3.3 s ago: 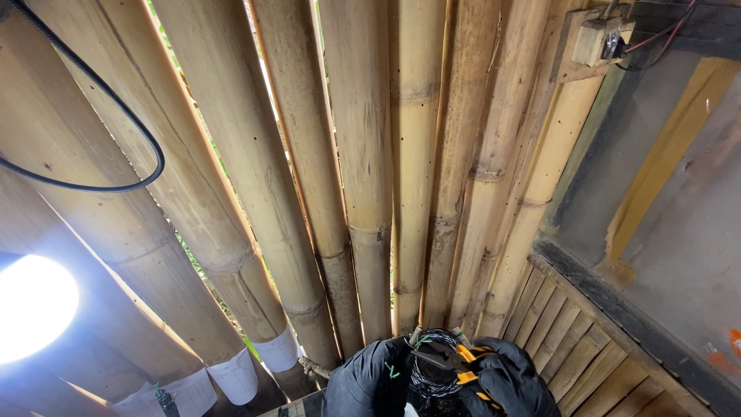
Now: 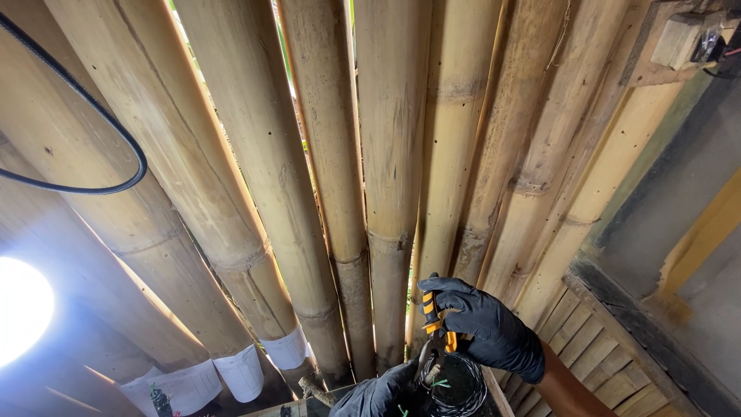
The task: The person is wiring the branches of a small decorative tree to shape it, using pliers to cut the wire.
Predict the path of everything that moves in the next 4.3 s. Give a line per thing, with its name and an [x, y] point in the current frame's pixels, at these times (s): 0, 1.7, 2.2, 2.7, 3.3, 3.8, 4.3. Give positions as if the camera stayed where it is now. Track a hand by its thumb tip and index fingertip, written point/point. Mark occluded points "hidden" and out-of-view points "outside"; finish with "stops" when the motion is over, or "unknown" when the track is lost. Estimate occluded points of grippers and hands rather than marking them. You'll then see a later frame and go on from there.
pliers with orange and black handles: [437, 330] [440, 342] [445, 349] [452, 353] [456, 381] [451, 379] [449, 380]
right hand: [433, 340]/[434, 334] [432, 323]/[422, 312] [432, 323]/[442, 322] [461, 342]/[454, 318] [424, 377]/[454, 368] [469, 375]/[462, 366] [458, 366]/[454, 361]

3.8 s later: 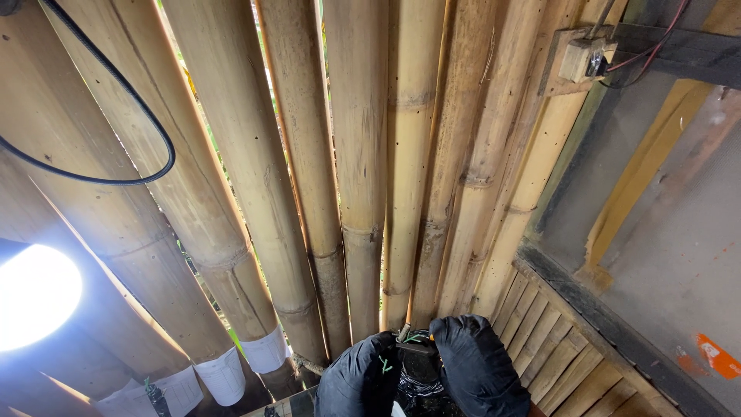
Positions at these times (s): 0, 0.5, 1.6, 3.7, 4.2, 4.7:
pliers with orange and black handles: [426, 346] [425, 345] [439, 346] [404, 317] [398, 321] [414, 307]
right hand: [440, 340]/[434, 335] [431, 331]/[427, 329] [449, 322]/[433, 327] [376, 300]/[398, 302] [371, 307]/[391, 306] [407, 307]/[412, 292]

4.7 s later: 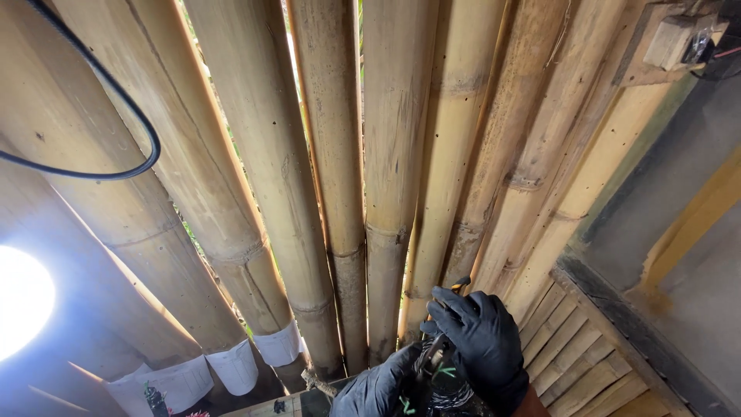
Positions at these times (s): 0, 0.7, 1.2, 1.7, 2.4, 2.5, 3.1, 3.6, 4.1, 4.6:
pliers with orange and black handles: [441, 324] [437, 339] [438, 345] [432, 352] [431, 358] [430, 362] [430, 355] [434, 347] [438, 340] [440, 343]
left hand: [418, 407]/[414, 339] [418, 380]/[429, 344] [425, 378]/[430, 349] [408, 386]/[426, 357] [411, 390]/[428, 363] [411, 368]/[427, 377] [422, 365]/[421, 371] [397, 385]/[425, 371] [398, 404]/[406, 353] [411, 386]/[413, 377]
right hand: [433, 324]/[440, 307] [423, 341]/[421, 318] [425, 341]/[421, 325] [415, 346]/[417, 342] [417, 355]/[428, 346] [416, 360]/[432, 351] [410, 362]/[426, 355] [425, 351]/[434, 361] [429, 340]/[428, 328] [431, 328]/[432, 312]

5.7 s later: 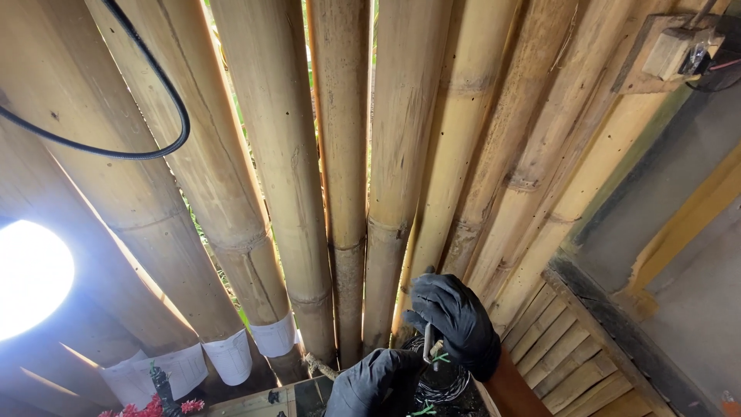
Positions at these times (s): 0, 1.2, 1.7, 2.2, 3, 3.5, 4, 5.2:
pliers with orange and black handles: [430, 331] [433, 338] [434, 342] [436, 339] [544, 406] hidden hidden [496, 396]
left hand: [409, 390]/[418, 360] [422, 378]/[424, 364] [422, 380]/[426, 367] [421, 373]/[424, 362] outside/[405, 413] outside outside [409, 374]/[422, 354]
right hand: [406, 316]/[414, 304] [424, 324]/[420, 313] [425, 335]/[425, 322] [411, 333]/[434, 335] [501, 390]/outside unknown

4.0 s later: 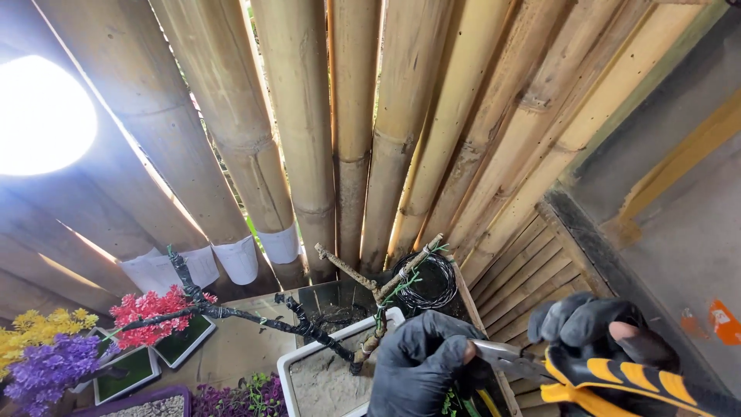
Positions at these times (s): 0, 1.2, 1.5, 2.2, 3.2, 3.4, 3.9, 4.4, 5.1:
pliers with orange and black handles: hidden [485, 251] [476, 245] [490, 240] [506, 254] [493, 241] [483, 227] [493, 222] [499, 219]
left hand: [472, 340]/[469, 338] [405, 258]/[418, 244] [415, 260]/[427, 256] [419, 253]/[427, 259] [422, 256]/[429, 255] stops

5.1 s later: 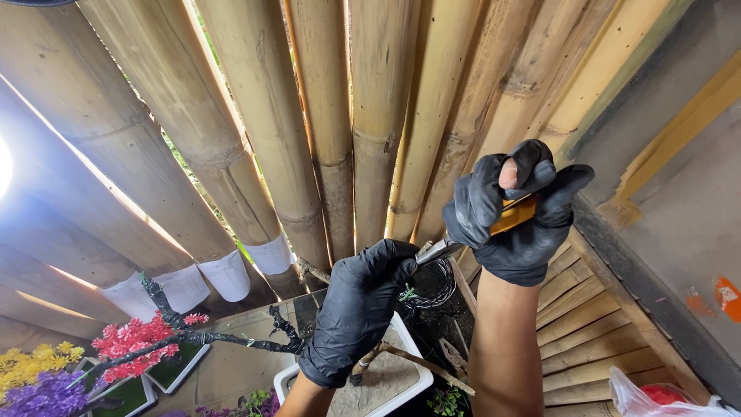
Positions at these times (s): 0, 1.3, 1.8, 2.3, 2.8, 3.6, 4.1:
pliers with orange and black handles: [492, 224] [520, 245] [519, 279] [520, 287] [516, 297] [468, 309] [464, 312]
left hand: [415, 262]/[422, 260] [408, 270]/[413, 251] [410, 260]/[418, 262] [451, 297]/[460, 254] [491, 286]/[489, 278] [406, 265]/[415, 271] [411, 269]/[414, 265]
right hand: [580, 171]/[508, 186] [601, 257]/[564, 230] [616, 295]/[597, 263] [602, 308]/[575, 276] [585, 359]/[567, 300] [467, 350]/[473, 317] [465, 339]/[457, 319]

